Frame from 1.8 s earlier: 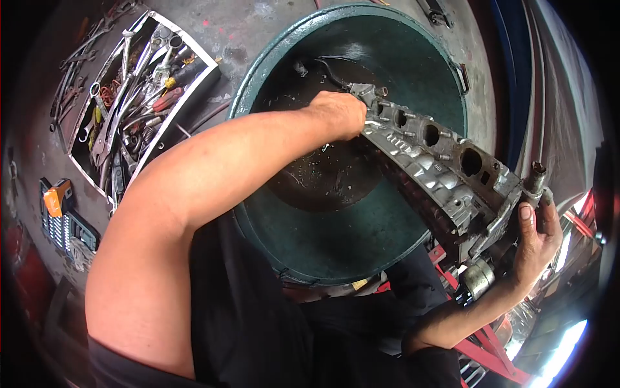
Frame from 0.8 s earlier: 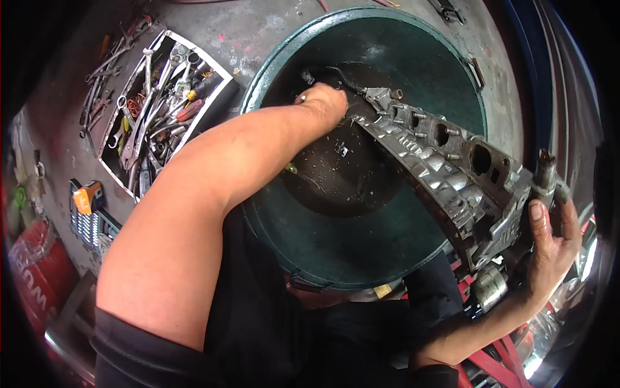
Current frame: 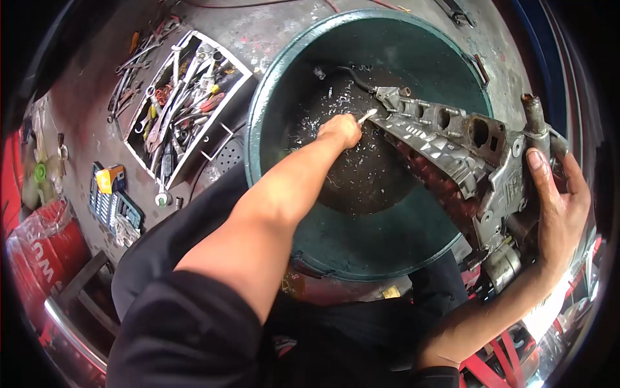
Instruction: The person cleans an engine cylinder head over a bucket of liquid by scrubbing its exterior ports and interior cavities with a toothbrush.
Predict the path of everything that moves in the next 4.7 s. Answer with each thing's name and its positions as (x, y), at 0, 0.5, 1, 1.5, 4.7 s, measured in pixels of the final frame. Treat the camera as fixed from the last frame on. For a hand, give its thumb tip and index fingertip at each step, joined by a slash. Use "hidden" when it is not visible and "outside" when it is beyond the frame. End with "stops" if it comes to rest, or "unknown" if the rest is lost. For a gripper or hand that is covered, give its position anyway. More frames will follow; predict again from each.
metal engine cylinder head: (461, 162) (457, 152) (463, 155) (489, 176) hidden
blue and white toothbrush: (365, 117) (369, 117) (354, 112) (348, 117) hidden
right hand: (533, 155)/(542, 144) (543, 124)/(548, 121) (546, 98)/(544, 107) (547, 121)/(553, 124) unknown

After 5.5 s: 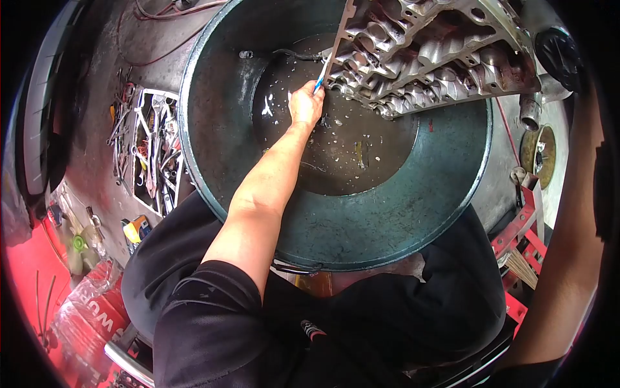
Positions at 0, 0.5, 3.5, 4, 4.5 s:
blue and white toothbrush: (321, 80) (322, 79) hidden hidden (372, 94)

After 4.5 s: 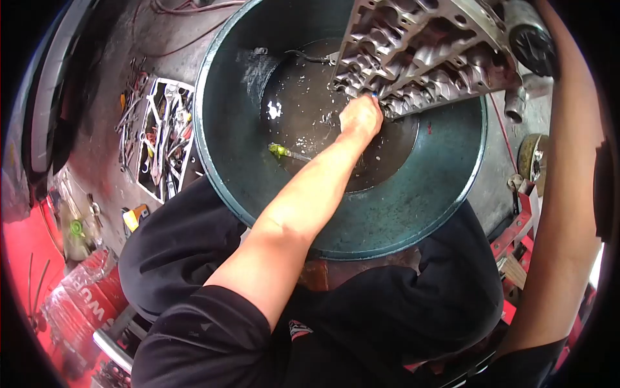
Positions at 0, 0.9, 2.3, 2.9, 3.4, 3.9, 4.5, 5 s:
metal engine cylinder head: (426, 54) (404, 56) (424, 66) (417, 50) (423, 48) (418, 51) (423, 50) (428, 48)
blue and white toothbrush: (375, 96) (360, 97) (375, 95) (310, 115) (365, 101) (356, 104) (366, 100) (361, 84)
left hand: (375, 101)/(368, 112) (354, 109)/(353, 112) (374, 101)/(369, 106) (312, 130)/(316, 132) (362, 105)/(361, 113) (352, 120)/(350, 117) (361, 105)/(358, 109) (356, 106)/(355, 104)

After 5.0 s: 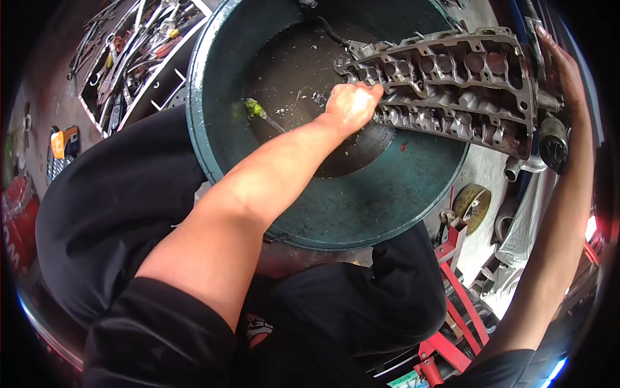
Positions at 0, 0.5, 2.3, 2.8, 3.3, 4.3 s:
metal engine cylinder head: (450, 89) (447, 91) hidden (469, 92) (451, 88) (454, 89)
blue and white toothbrush: (384, 85) (325, 83) hidden (385, 109) (376, 107) (413, 91)
left hand: (368, 102)/(368, 99) (310, 79)/(303, 81) unknown

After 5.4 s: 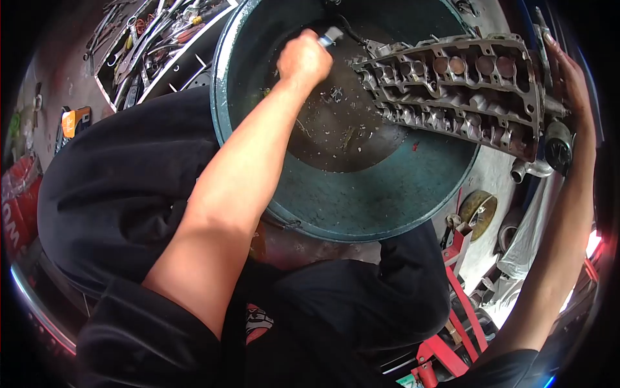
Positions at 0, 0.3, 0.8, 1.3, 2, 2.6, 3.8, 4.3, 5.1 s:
metal engine cylinder head: (460, 93) (462, 93) (472, 92) (479, 91) (493, 97) (504, 102) (472, 87) (465, 83) (464, 88)
blue and white toothbrush: (327, 39) (370, 84) (439, 96) (461, 100) (370, 57) (343, 74) (458, 103) (476, 108) (443, 102)
left hand: (316, 49)/(312, 47) (364, 104)/(355, 102) (417, 112)/(419, 100) (455, 104)/(453, 106) (353, 53)/(344, 47) (339, 87)/(329, 86) (441, 111)/(427, 117) (456, 135)/(446, 136) (434, 118)/(424, 122)
right hand: (553, 45)/(542, 40) (551, 45)/(545, 46) (547, 40)/(540, 51) (548, 41)/(546, 58) (556, 42)/(553, 55) (557, 45)/(557, 65) (546, 41)/(550, 58) (548, 36)/(554, 54) (546, 39)/(553, 54)

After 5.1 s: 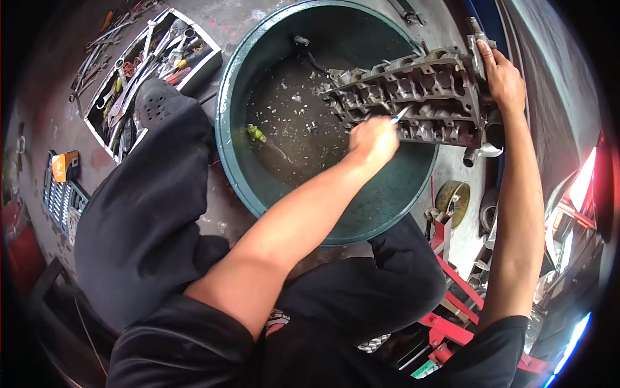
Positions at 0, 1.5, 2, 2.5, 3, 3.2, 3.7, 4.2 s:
blue and white toothbrush: (398, 116) (384, 119) (303, 106) (391, 127) (394, 121) (389, 119) (368, 130) (388, 127)
left hand: (392, 131)/(386, 136) (367, 126)/(366, 127) (297, 113)/(293, 108) (381, 139)/(373, 145) (387, 134)/(380, 141) (380, 130)/(372, 137) (367, 138)/(371, 156) (386, 136)/(384, 147)

